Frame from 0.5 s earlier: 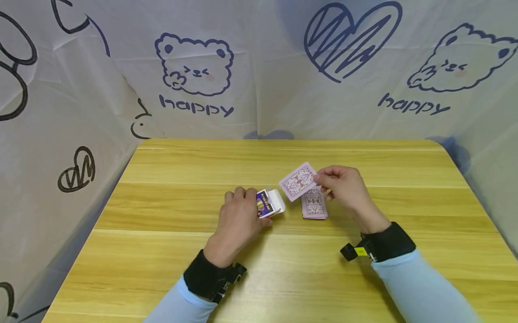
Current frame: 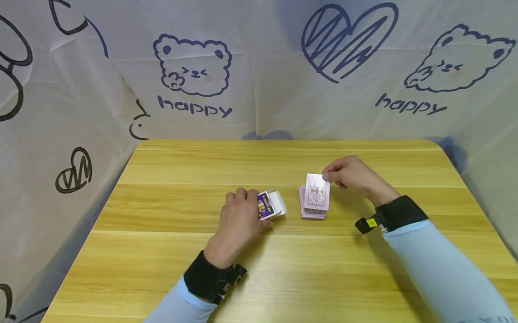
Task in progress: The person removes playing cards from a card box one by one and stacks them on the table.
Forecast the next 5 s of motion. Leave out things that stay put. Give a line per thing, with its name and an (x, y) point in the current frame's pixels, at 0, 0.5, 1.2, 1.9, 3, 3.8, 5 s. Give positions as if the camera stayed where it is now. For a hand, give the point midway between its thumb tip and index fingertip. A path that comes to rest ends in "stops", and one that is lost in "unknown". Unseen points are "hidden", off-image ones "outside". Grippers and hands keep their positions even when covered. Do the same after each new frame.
pink-backed playing card: (317, 192) (311, 200) (311, 202) (312, 193) stops
pink-backed playing card: hidden hidden hidden hidden hidden (280, 208) (278, 194)
right hand: (319, 176) (312, 183) (311, 186) (311, 186) (279, 202) (279, 211) (292, 190)

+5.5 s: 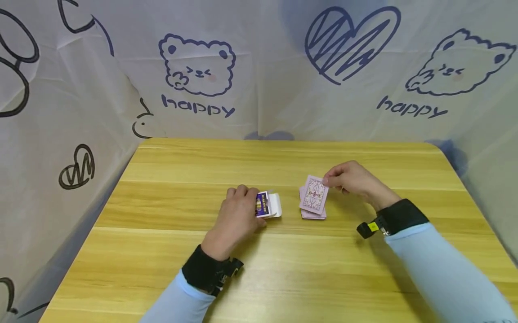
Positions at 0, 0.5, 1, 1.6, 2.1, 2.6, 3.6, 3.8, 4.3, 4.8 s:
purple and white card box: (263, 205) (264, 206) (265, 206) (268, 208) (272, 209) (274, 210) (268, 205) stops
pink-backed playing card: hidden hidden hidden hidden hidden (285, 207) (279, 199) (281, 194) (319, 194) (315, 200)
left hand: (260, 206) (261, 207) (262, 208) (265, 209) (269, 211) (271, 212) (264, 208) stops
right hand: (318, 181) (313, 186) (312, 187) (296, 187) (279, 207) (281, 210) (284, 204) (290, 191) (318, 177) (315, 184)

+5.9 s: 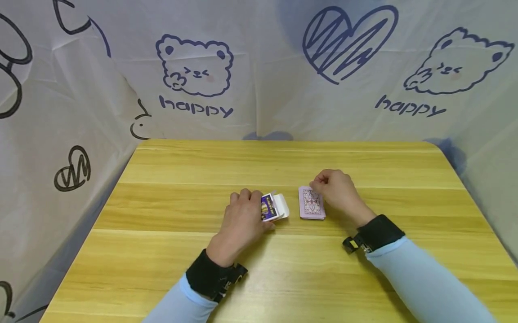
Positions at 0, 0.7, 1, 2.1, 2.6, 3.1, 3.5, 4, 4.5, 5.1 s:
pink-backed playing card: hidden (282, 208) (283, 204) (313, 198) (312, 202) (312, 202) (314, 190) stops
right hand: (307, 185) (280, 209) (281, 206) (313, 182) (310, 188) (310, 188) (305, 183) (281, 204) stops

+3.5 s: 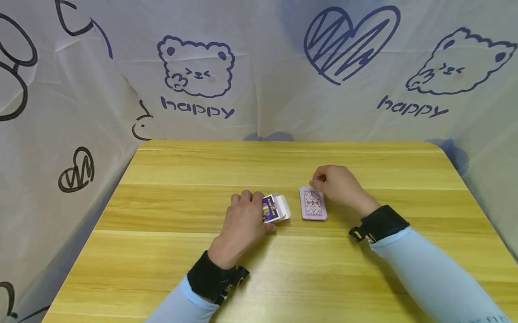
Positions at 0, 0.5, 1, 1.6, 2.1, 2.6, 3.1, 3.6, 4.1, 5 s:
pink-backed playing card: hidden hidden (282, 205) (281, 205) (283, 206) (299, 181) (315, 198) (313, 203) (309, 209) (309, 209)
right hand: (306, 184) (282, 205) (284, 211) (283, 208) (285, 210) (310, 175) (315, 180) (309, 185) (310, 185) (284, 209)

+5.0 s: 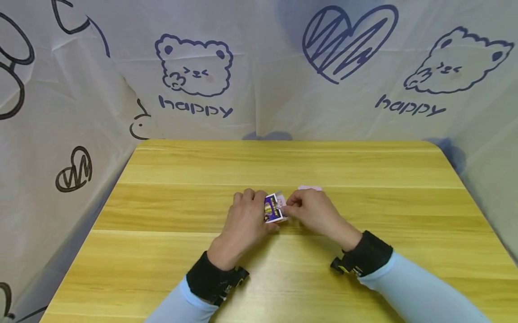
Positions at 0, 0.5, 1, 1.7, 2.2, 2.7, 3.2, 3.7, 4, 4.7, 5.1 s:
pink-backed playing card: (280, 204) (283, 201) (281, 202) (280, 201) (283, 197) (308, 181) (317, 198) (312, 202) (311, 202) (312, 191) (312, 191)
right hand: (282, 207) (286, 197) (286, 200) (287, 199) (291, 194) (314, 171) (315, 182) (311, 187) (310, 187) (306, 183) (281, 200)

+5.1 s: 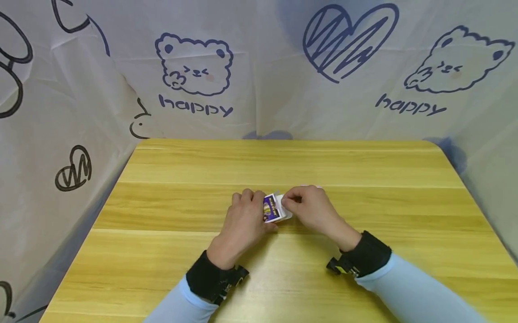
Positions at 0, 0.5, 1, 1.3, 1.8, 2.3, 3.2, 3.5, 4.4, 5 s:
pink-backed playing card: hidden hidden (281, 206) (280, 203) (279, 199) (309, 191) (311, 202) (311, 201) (312, 195) (312, 195)
right hand: (281, 199) (280, 208) (282, 212) (283, 204) (286, 199) (311, 176) (311, 187) (310, 187) (308, 183) (280, 203)

